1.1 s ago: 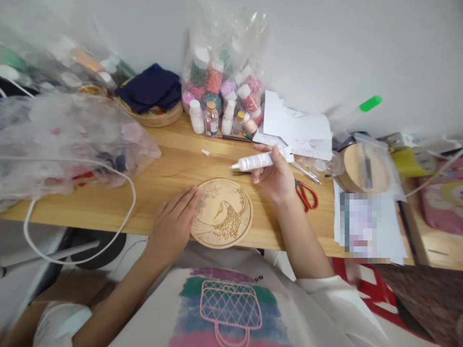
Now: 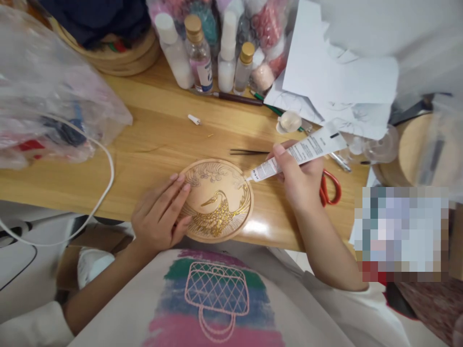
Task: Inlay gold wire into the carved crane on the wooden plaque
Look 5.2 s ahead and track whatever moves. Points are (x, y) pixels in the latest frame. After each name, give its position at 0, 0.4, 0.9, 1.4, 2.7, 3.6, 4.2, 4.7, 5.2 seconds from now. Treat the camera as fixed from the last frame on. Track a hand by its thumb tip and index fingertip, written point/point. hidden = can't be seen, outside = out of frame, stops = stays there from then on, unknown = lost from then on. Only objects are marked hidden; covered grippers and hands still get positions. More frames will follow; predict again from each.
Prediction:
round wooden crane plaque: (214, 200) (214, 200) (213, 203) (213, 199) (216, 189) stops
left hand: (189, 215)/(193, 186) (188, 218)/(188, 186) (203, 235)/(198, 187) (209, 242)/(195, 204) (262, 240)/(271, 222) (262, 237)/(271, 224) (261, 257)/(270, 245) (222, 225)/(225, 211) (231, 227)/(228, 194)
right hand: (275, 144)/(271, 162) (271, 147)/(268, 161) (274, 143)/(272, 157) (293, 133)/(280, 152) (290, 137)/(272, 154) (321, 124)/(287, 149) (313, 136)/(291, 156) (311, 132)/(288, 153) (304, 135)/(284, 154)

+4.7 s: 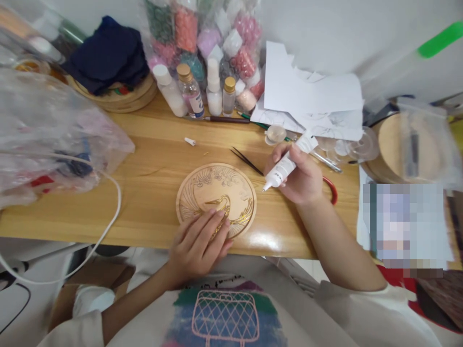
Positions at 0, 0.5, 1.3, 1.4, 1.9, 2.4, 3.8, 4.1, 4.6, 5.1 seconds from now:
left hand: (225, 238)/(226, 223) (235, 239)/(228, 206) (231, 232)/(227, 206) (231, 232)/(227, 206) (229, 232)/(226, 206) (228, 232)/(227, 207) (228, 232)/(228, 205) (228, 232)/(227, 205) (225, 235)/(226, 207) (187, 234)/(185, 190)

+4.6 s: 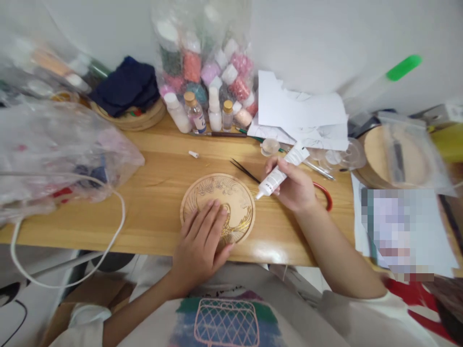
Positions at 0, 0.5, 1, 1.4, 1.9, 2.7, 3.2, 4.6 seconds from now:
white glue tube: (282, 171) (286, 171) (290, 167) (291, 161) stops
round wooden crane plaque: (218, 210) (219, 213) (230, 202) (231, 198) stops
short piece of gold wire: hidden hidden hidden (202, 162) (205, 165) (218, 178) (219, 181) (203, 176)
left hand: (227, 242)/(227, 215) (190, 241)/(189, 199) (203, 214)/(202, 189) (194, 168)/(197, 167) (195, 171)/(197, 174) (208, 184)/(210, 186) (209, 187)/(210, 189) (200, 191)/(198, 188)
right hand: (278, 159)/(269, 174) (282, 161)/(270, 173) (288, 153)/(275, 167) (289, 147)/(277, 162) (280, 141)/(277, 161) (279, 140)/(277, 161) (280, 142)/(276, 162) (288, 149)/(276, 164)

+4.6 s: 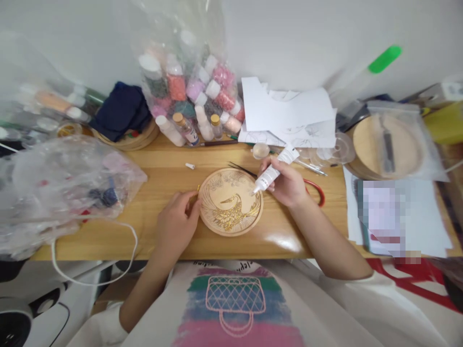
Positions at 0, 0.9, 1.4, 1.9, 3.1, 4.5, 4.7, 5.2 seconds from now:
white glue tube: (275, 169) (275, 170) (275, 171) (272, 171) (238, 196) (160, 172) stops
round wooden crane plaque: (230, 201) (218, 203) (225, 199) (219, 204) stops
black tweezers: (244, 171) (244, 171) (244, 171) (244, 171) (244, 171) (245, 164) (248, 166) (245, 197)
short piece of gold wire: (199, 189) hidden hidden (200, 210) (199, 202) (176, 215) (192, 223) (206, 222)
left hand: (199, 200)/(198, 197) (210, 172)/(221, 169) (224, 166)/(228, 163) (193, 221)/(200, 213) (194, 210)/(200, 209) (170, 217)/(174, 221) (185, 227)/(188, 234) (198, 227)/(202, 229)
right hand: (271, 159)/(263, 172) (271, 159)/(265, 170) (268, 159)/(265, 171) (263, 156)/(261, 173) (229, 204)/(224, 198) (247, 167)/(249, 165) (251, 169)/(252, 168) (241, 194)/(246, 191)

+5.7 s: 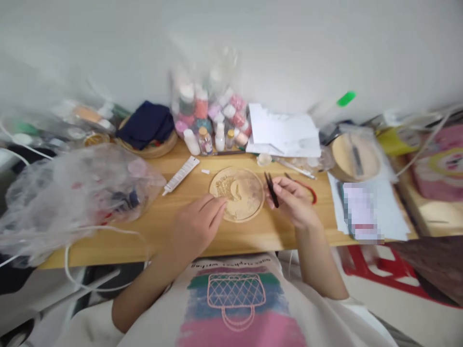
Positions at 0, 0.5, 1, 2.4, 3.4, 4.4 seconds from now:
black tweezers: (271, 190) (296, 111) (278, 124) (281, 123) (287, 129) (295, 126)
short piece of gold wire: (229, 200) hidden (263, 113) (274, 103) (278, 114) (282, 114)
right hand: (272, 185)/(268, 188) (304, 114)/(283, 108) (274, 132)/(263, 118) (286, 114)/(268, 130) (295, 124)/(281, 128) (306, 121)/(291, 131)

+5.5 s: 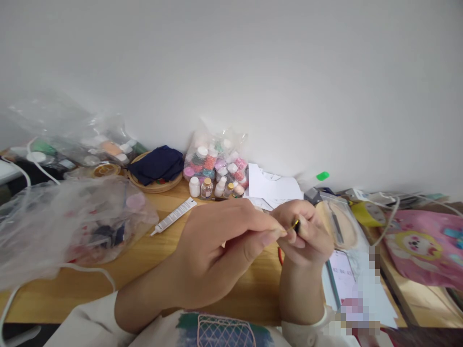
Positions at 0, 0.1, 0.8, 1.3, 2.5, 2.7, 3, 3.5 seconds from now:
black tweezers: (296, 227) (295, 225) (293, 218) (290, 223) (295, 216) (289, 213) (273, 212) (272, 214)
short piece of gold wire: (292, 227) (293, 227) (292, 220) (287, 219) (283, 212) (260, 199) (266, 200) (263, 202)
left hand: (272, 228)/(289, 243) (275, 229)/(288, 244) (269, 227)/(281, 236) (269, 225)/(278, 231) (271, 218)/(278, 231) (259, 207)/(267, 210) (268, 212)/(274, 208) (261, 208)/(265, 211)
right hand: (298, 218)/(289, 241) (297, 218)/(290, 245) (298, 212)/(285, 231) (296, 219)/(280, 231) (302, 209)/(283, 219) (297, 208)/(280, 216) (281, 211)/(270, 216) (278, 214)/(269, 214)

